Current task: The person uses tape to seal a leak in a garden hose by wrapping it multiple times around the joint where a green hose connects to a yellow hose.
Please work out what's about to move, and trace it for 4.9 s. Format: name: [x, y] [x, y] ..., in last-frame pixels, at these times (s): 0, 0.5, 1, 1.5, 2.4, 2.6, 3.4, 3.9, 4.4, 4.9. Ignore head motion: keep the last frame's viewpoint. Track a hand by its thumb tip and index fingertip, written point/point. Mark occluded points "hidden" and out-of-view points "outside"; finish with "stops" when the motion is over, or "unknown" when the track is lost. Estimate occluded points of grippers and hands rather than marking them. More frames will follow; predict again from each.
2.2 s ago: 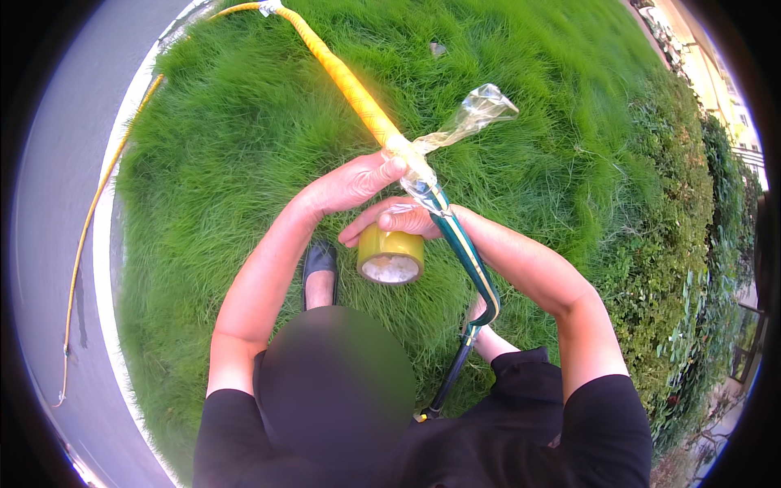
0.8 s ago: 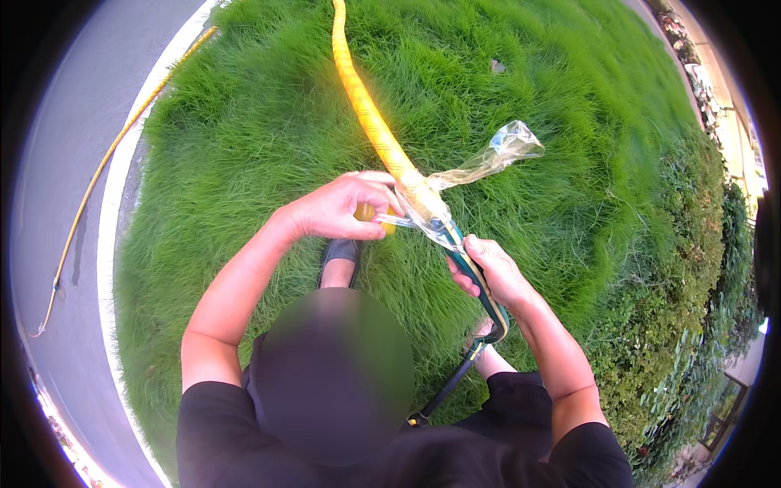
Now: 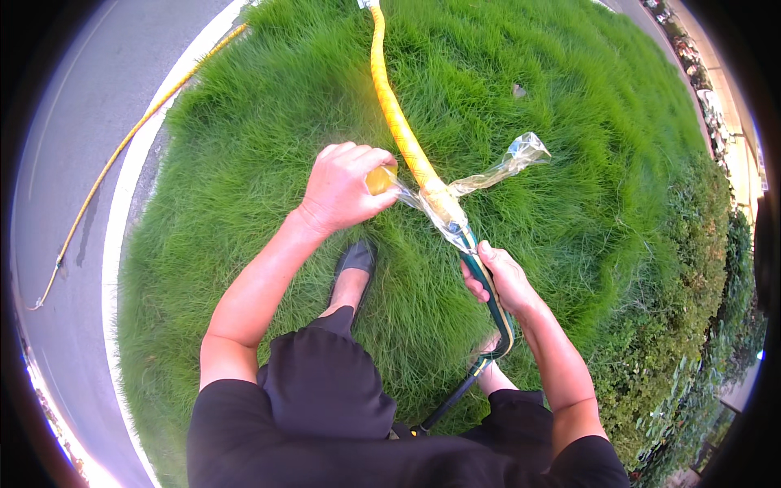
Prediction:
roll of yellowish clear tape: [379, 181] [345, 167] [456, 150] [447, 174] [421, 216] [422, 219] [452, 230] [445, 266] [443, 249] [457, 380]
yellow hose: [393, 116] [379, 108] [384, 143] [383, 107] [374, 115] [374, 114] [363, 114] [387, 109] [413, 100] [396, 108]
green striped hose: [487, 290] [490, 296] [484, 304] [484, 295] [492, 302] [496, 301] [488, 298] [502, 301] [507, 294] [491, 294]
left hand: [390, 197]/[387, 166] [317, 160]/[334, 135] [453, 132]/[484, 131] [317, 117]/[336, 112] [420, 183]/[420, 177] [420, 184]/[427, 186] [398, 171]/[406, 179] [415, 162]/[425, 173] [445, 156]/[448, 161] [426, 159]/[431, 170]
right hand: [480, 241]/[465, 273] [482, 237]/[466, 276] [481, 258]/[462, 298] [484, 249]/[466, 291] [437, 211]/[425, 198] [437, 205]/[436, 202] [443, 231]/[442, 224] [471, 268]/[473, 256] [437, 264]/[456, 241] [476, 375]/[476, 350]

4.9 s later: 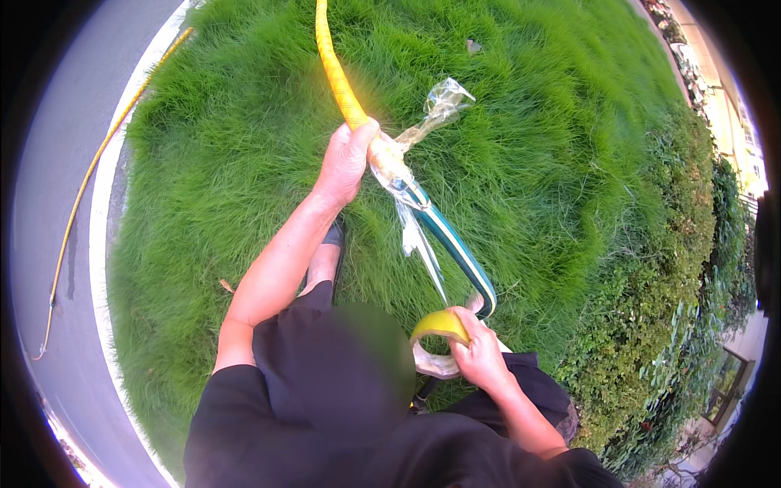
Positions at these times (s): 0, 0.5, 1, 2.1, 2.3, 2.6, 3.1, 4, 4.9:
roll of yellowish clear tape: [439, 344] [542, 214] hidden [408, 228] [399, 233] [311, 211] [246, 236] outside [365, 190]
yellow hose: [336, 76] [327, 90] [332, 79] [378, 69] [388, 66] [363, 72] [363, 27] [326, 86] [313, 81]
green striped hose: [459, 250] [457, 253] [447, 252] [469, 265] [475, 264] [479, 250] [470, 213] [462, 266] [457, 272]
left hand: [372, 120]/[380, 131] [360, 139]/[367, 145] [365, 127]/[373, 144] [384, 265]/[399, 232] [377, 260]/[391, 228] [299, 233]/[295, 197] [240, 238]/[225, 211] outside [311, 137]/[315, 129]
right hand: [458, 337]/[455, 311] [544, 202]/[528, 163] [356, 154]/[341, 149] [442, 231]/[443, 226] [447, 220]/[450, 219] [445, 206]/[449, 204] [446, 203]/[442, 195] [410, 243]/[413, 233] [402, 253]/[408, 236]

